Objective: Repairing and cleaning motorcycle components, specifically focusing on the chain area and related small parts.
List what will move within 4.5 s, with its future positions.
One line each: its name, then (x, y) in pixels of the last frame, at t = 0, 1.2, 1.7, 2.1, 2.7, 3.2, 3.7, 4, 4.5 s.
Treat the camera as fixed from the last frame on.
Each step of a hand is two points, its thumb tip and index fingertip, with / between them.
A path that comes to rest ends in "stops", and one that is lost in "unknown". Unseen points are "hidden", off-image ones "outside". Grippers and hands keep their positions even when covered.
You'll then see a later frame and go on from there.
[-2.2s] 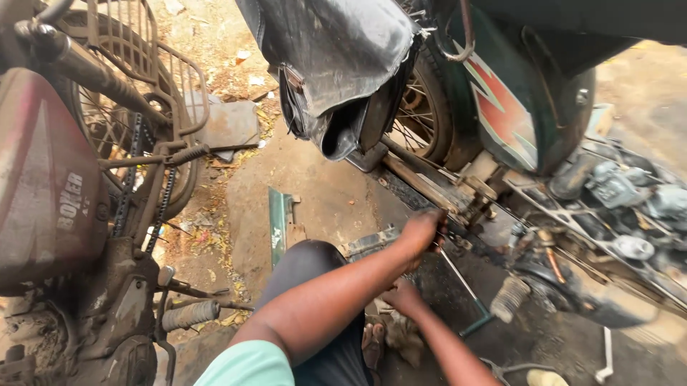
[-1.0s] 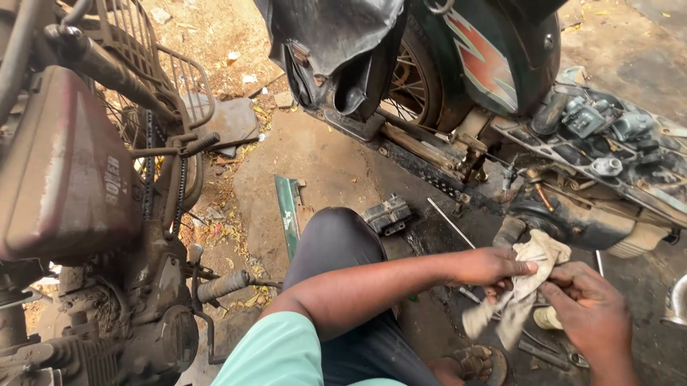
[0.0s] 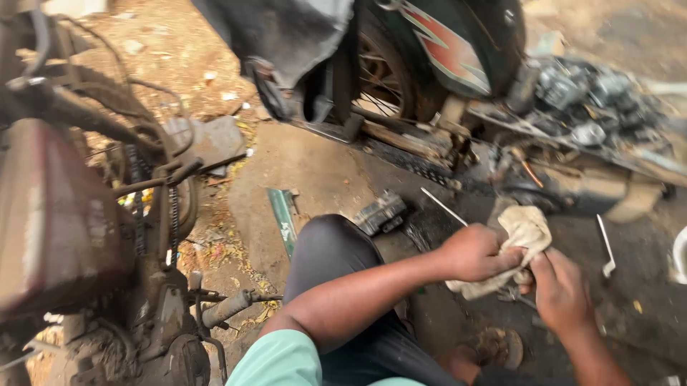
dirty beige rag: (518, 242) (508, 238) (500, 239) (509, 235) (556, 259) (511, 242) (520, 253) (541, 263) (509, 276)
left hand: (522, 256)/(499, 260) (518, 247)/(512, 260) (499, 215)/(498, 243) (517, 255)/(506, 247) (503, 230)/(521, 232) (497, 231)/(521, 227) (509, 245)/(514, 257) (502, 231)/(490, 250) (521, 264)/(508, 260)
right hand: (534, 253)/(532, 255) (524, 255)/(515, 270) (560, 248)/(553, 240) (485, 273)/(488, 254) (603, 246)/(592, 241) (502, 251)/(523, 242) (515, 251)/(530, 248) (604, 239)/(567, 229) (540, 245)/(528, 239)

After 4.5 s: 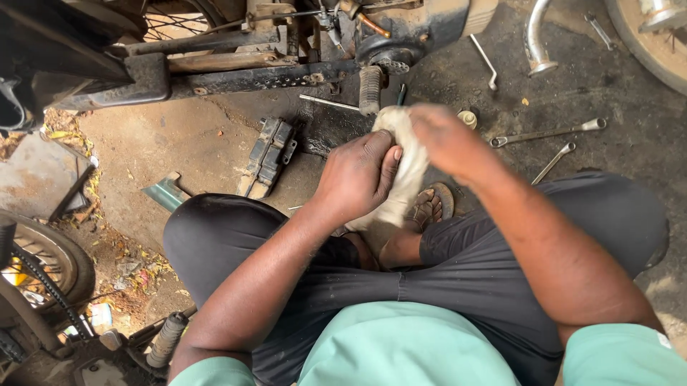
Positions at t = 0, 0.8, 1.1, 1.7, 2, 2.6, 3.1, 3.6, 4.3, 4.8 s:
dirty beige rag: (401, 161) (396, 197) (421, 101) (419, 143) (406, 150) (407, 115) (411, 162) (391, 161) (363, 229) (363, 229)
left hand: (397, 149)/(387, 151) (401, 150)/(389, 147) (386, 135)/(384, 155) (398, 141)/(388, 146) (391, 152)/(384, 142) (387, 141)/(392, 130) (395, 150)/(394, 142) (372, 138)/(371, 128) (310, 141)/(298, 157) (288, 80)/(296, 100)
right hand: (414, 115)/(404, 113) (404, 117)/(390, 128) (411, 134)/(411, 133) (435, 99)/(415, 105) (402, 134)/(392, 131) (397, 145)/(399, 131) (409, 128)/(409, 138) (395, 114)/(380, 122) (360, 137)/(357, 137) (434, 17)/(423, 12)

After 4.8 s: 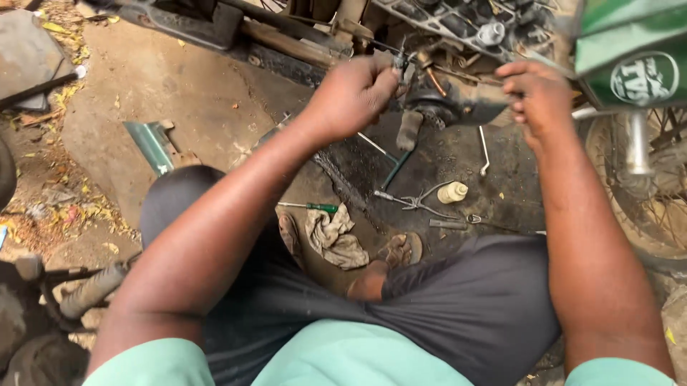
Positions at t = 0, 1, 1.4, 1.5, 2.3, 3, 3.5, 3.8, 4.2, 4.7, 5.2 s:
small silver flanged pipe fitting: (491, 33) (513, 54) (530, 48) (537, 48) (493, 99) (467, 102) (478, 99) (457, 113) (440, 119) (405, 107) (399, 110)
small dark bolt: hidden hidden hidden hidden (385, 89) (403, 103) (418, 114) (426, 120) (407, 115) hidden hidden
left hand: (397, 70)/(386, 91) (391, 88)/(378, 96) (389, 92)/(378, 100) (387, 93)/(376, 102) (373, 84)/(375, 105) (366, 104)/(371, 100) (365, 104)/(369, 103) (395, 115)/(390, 105) (400, 123)/(396, 123) (395, 95)/(392, 105) (394, 101)/(390, 108)
right hand: (511, 83)/(503, 74) (494, 65)/(523, 34) (527, 49)/(538, 31) (546, 39)/(543, 33) (474, 93)/(483, 95) (455, 103)/(471, 91) (467, 97)/(471, 92) (434, 112)/(432, 111) (417, 117)/(414, 118) (426, 85)/(402, 84) (420, 90)/(397, 86)

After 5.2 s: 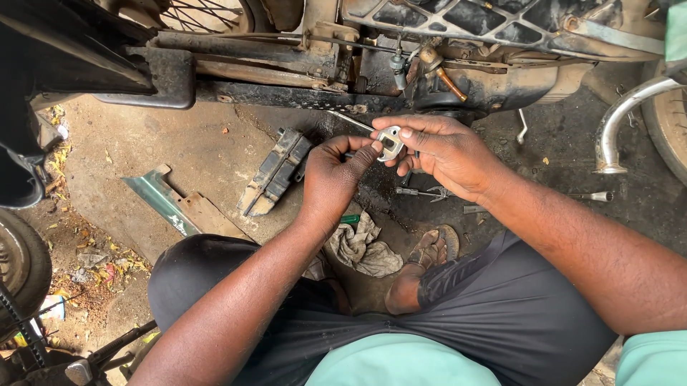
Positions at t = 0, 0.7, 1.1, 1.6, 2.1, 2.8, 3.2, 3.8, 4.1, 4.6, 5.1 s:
small silver flanged pipe fitting: (389, 143) (384, 144) (388, 147) (373, 139) (386, 153) (387, 163) (386, 165) (384, 165) (381, 170) (380, 173) (377, 167)
left hand: (378, 146)/(377, 149) (373, 145)/(380, 159) (376, 147)/(379, 164) (365, 141)/(369, 152) (374, 150)/(376, 166) (378, 161)/(376, 173) (375, 161)/(377, 172) (373, 156)/(375, 173) (374, 156)/(377, 174) (371, 149)/(373, 176) (364, 145)/(367, 166)
right hand: (407, 131)/(379, 125) (423, 116)/(419, 100) (422, 112)/(414, 104) (411, 132)/(403, 120) (409, 155)/(400, 143) (408, 166)/(388, 137) (408, 171)/(389, 143) (407, 176)/(390, 143) (401, 181)/(389, 148) (397, 190)/(392, 161) (396, 183)/(398, 164)

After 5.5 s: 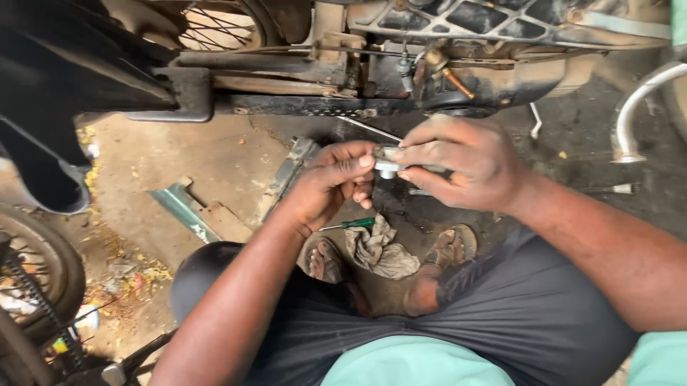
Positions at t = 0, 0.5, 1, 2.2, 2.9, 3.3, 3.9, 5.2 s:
small silver flanged pipe fitting: (388, 162) (388, 160) (386, 167) (394, 146) (390, 148) (384, 152) (395, 153) (394, 144)
small dark bolt: hidden (354, 164) (353, 167) (374, 148) (371, 151) (372, 154) (381, 155) hidden
left hand: (369, 156)/(382, 164) (373, 168)/(387, 160) (372, 171)/(388, 166) (379, 159)/(390, 156) (375, 157)/(387, 144) (374, 161)/(377, 115) (383, 173)/(382, 136) (389, 164)/(382, 136)
right hand: (404, 175)/(400, 157) (402, 185)/(393, 170) (400, 189)/(400, 177) (408, 160)/(405, 142) (403, 165)/(400, 148) (398, 169)/(395, 151) (413, 158)/(402, 140) (416, 145)/(404, 131)

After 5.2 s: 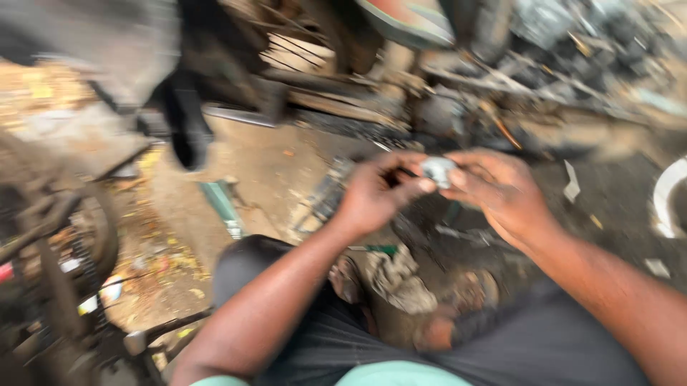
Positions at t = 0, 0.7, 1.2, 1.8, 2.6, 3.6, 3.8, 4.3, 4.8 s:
small silver flanged pipe fitting: (437, 170) (436, 176) (436, 177) (429, 172) (428, 168) (373, 134) (391, 120) hidden hidden
left hand: (430, 188)/(427, 163) (426, 186)/(424, 165) (424, 181)/(425, 170) (425, 182)/(416, 165) (432, 179)/(421, 165) (375, 134)/(372, 130) (394, 119)/(391, 114) (429, 98)/(424, 93) (457, 101)/(446, 107)
right hand: (459, 174)/(447, 161) (455, 175)/(442, 169) (454, 177)/(445, 168) (443, 178)/(439, 169) (440, 178)/(437, 173) (433, 305)/(415, 268) (433, 329)/(414, 285) (435, 291)/(422, 253) (429, 276)/(416, 242)

